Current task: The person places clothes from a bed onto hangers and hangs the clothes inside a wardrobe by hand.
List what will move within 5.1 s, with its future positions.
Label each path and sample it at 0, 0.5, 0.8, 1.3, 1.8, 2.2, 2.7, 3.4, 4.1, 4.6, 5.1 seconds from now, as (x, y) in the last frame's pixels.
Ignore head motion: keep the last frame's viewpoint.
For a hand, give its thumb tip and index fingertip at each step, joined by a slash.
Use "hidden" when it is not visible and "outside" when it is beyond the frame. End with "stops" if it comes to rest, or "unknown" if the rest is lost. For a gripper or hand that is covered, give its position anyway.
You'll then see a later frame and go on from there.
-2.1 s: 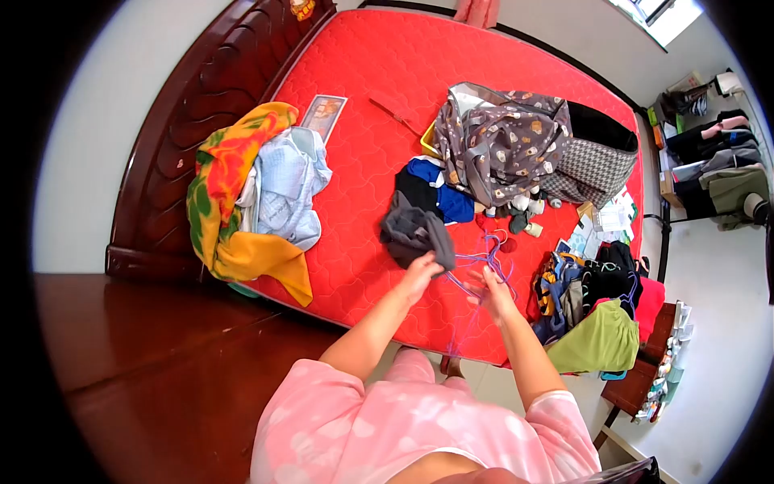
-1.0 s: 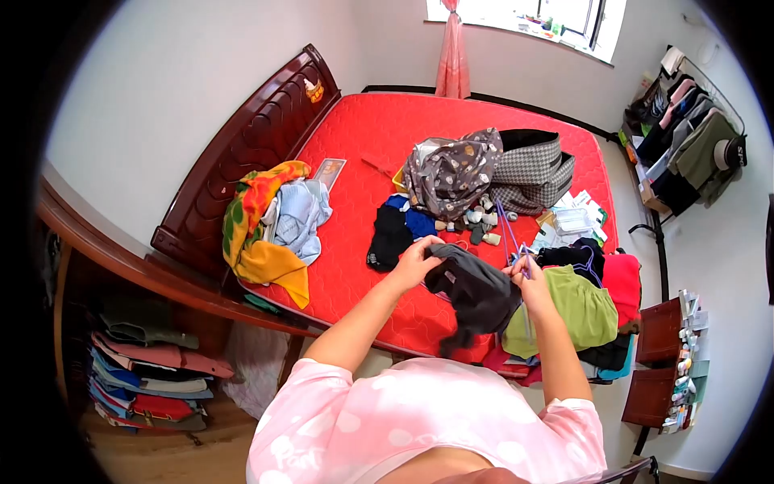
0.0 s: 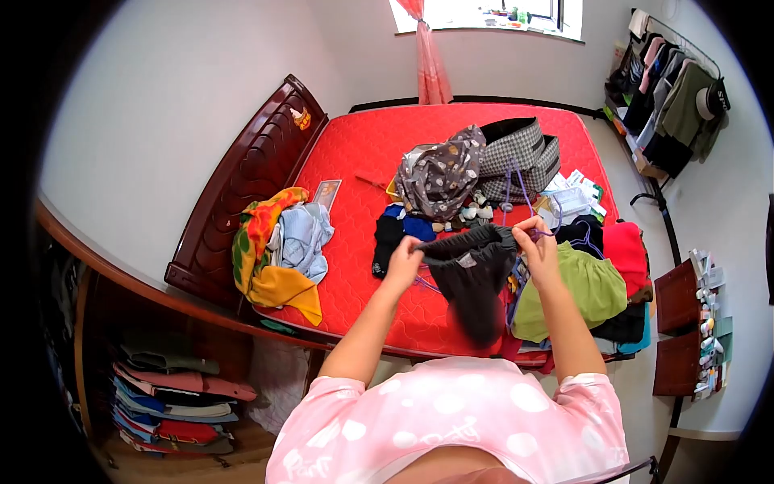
dark grey shorts: (472, 276) (443, 264) (439, 268) (461, 282) (470, 273) (472, 290) (464, 287) (445, 271) (471, 273) (458, 276) (450, 294)
purple plastic hanger: (527, 230) (536, 241) (520, 259) (497, 261) (507, 256) (512, 261) (491, 236) (472, 208) (463, 228) (450, 228) (442, 238)
left hand: (422, 250)/(421, 247) (426, 219)/(426, 217) (420, 213)/(427, 211) (464, 244)/(463, 228) (473, 244)/(475, 225) (487, 251)/(478, 251) (483, 238)/(475, 231) (434, 208)/(433, 211) (432, 226)/(426, 228) (414, 226)/(409, 229) (417, 236)/(416, 226)
right hand: (515, 231)/(519, 231) (542, 253)/(543, 226) (556, 269)/(543, 255) (502, 266)/(493, 260) (515, 265)/(507, 257) (512, 266)/(511, 262) (520, 254)/(519, 248) (472, 292)/(470, 275) (555, 253)/(551, 248) (534, 257)/(538, 226) (505, 256)/(507, 246)

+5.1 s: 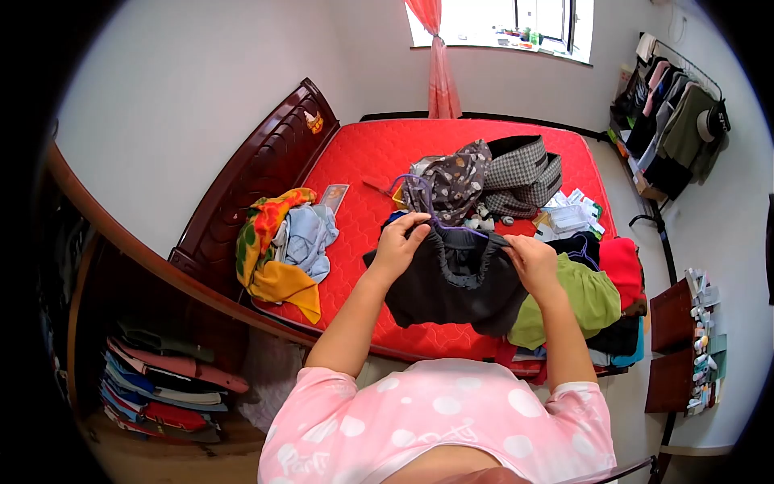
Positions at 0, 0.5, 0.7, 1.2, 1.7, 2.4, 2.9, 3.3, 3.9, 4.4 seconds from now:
dark grey shorts: (455, 281) (424, 279) (409, 277) (414, 311) (493, 350) (560, 321) (589, 297) (578, 292) (559, 317) (485, 422)
purple plastic hanger: (450, 229) (422, 218) (412, 222) (432, 262) (527, 291) (574, 271) (583, 262) (560, 264) (539, 289) (454, 397)
green shorts on a hanger: (578, 300) (578, 300) (578, 300) (578, 300) (578, 300) (578, 300) (578, 300) (566, 292) (574, 292) (523, 377)
crimson trousers on a hanger: (522, 363) (522, 363) (522, 363) (522, 363) (522, 363) hidden hidden (567, 355) (568, 353) (542, 394)
left hand: (428, 225)/(426, 218) (380, 231)/(382, 223) (344, 227)/(350, 229) (360, 256)/(364, 258) (443, 314)/(446, 310) (561, 281)/(561, 261) (584, 256)/(574, 262) (560, 256)/(551, 266) (542, 282)/(531, 291) (457, 401)/(440, 400)
right hand: (506, 249)/(508, 240) (490, 244)/(497, 237) (484, 248)/(494, 246) (507, 302)/(515, 302) (581, 342)/(590, 347) (606, 310)/(613, 319) (617, 269)/(616, 275) (586, 265)/(590, 256) (585, 251)/(585, 249) (509, 349)/(510, 345)

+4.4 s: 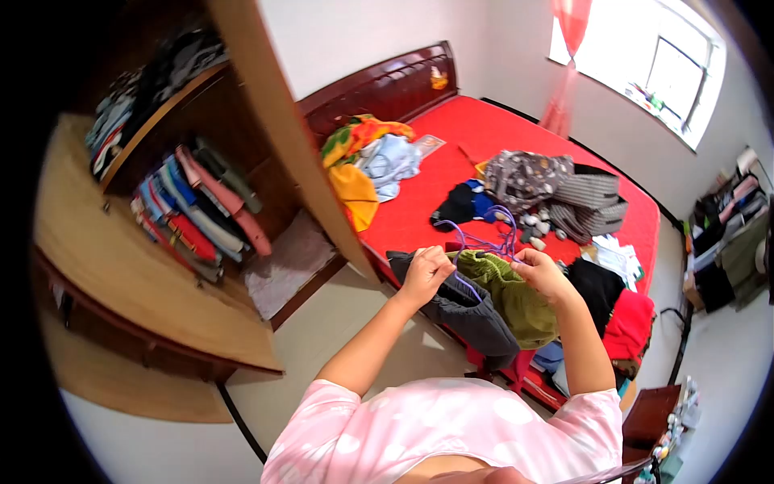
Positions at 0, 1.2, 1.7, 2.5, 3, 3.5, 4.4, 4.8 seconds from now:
dark grey shorts: (466, 310) (249, 268) (240, 199) (209, 157) (206, 159) (204, 161) (181, 150) (181, 150)
purple plastic hanger: (455, 269) (238, 209) (217, 162) (195, 115) (191, 120) (181, 130) hidden hidden
green shorts on a hanger: (513, 298) (273, 270) (267, 210) (235, 177) (230, 172) (224, 171) (214, 172) (217, 153)
crimson trousers on a hanger: (515, 363) (295, 269) (289, 221) (260, 193) (254, 185) (248, 182) (237, 183) (238, 173)
left hand: (457, 267)/(442, 272) (262, 254)/(246, 247) (234, 196)/(233, 195) (201, 129)/(204, 132) (199, 130)/(195, 128) (189, 141)/(186, 134) (218, 172)/(212, 163) (217, 172)/(216, 162)
right hand: (513, 265)/(515, 265) (243, 204)/(244, 206) (245, 158)/(242, 160) (233, 142)/(234, 142) (230, 141)/(231, 140) (222, 139)/(222, 139) (212, 138)/(212, 142) (222, 143)/(224, 136)

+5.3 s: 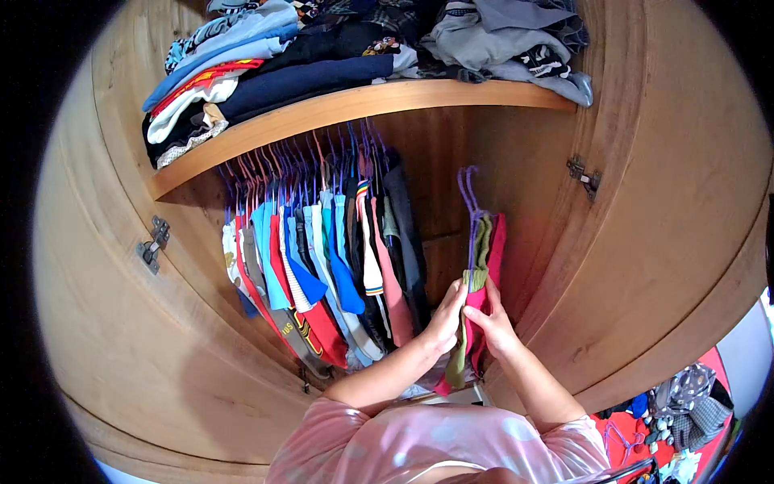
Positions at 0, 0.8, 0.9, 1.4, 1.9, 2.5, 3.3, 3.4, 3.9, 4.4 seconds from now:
green shorts on a hanger: (469, 290) (452, 296) (447, 301) (429, 247) (415, 246) (408, 247) (411, 262) stops
crimson trousers on a hanger: (485, 290) (475, 322) (470, 317) (466, 281) (448, 271) (437, 271) (414, 260) stops
left hand: (467, 287)/(475, 278) (456, 281)/(459, 268) (446, 279)/(449, 265) (423, 206)/(427, 193) (403, 193)/(407, 185) (404, 230)/(388, 208) (554, 378)/(561, 378) (568, 406)/(573, 406) outside outside
right hand: (466, 309)/(482, 276) (471, 293)/(468, 264) (476, 289)/(474, 260) (473, 229)/(465, 198) (434, 213)/(427, 190) (440, 236)/(442, 211) (560, 386)/(563, 372) (572, 415)/(575, 403) outside outside

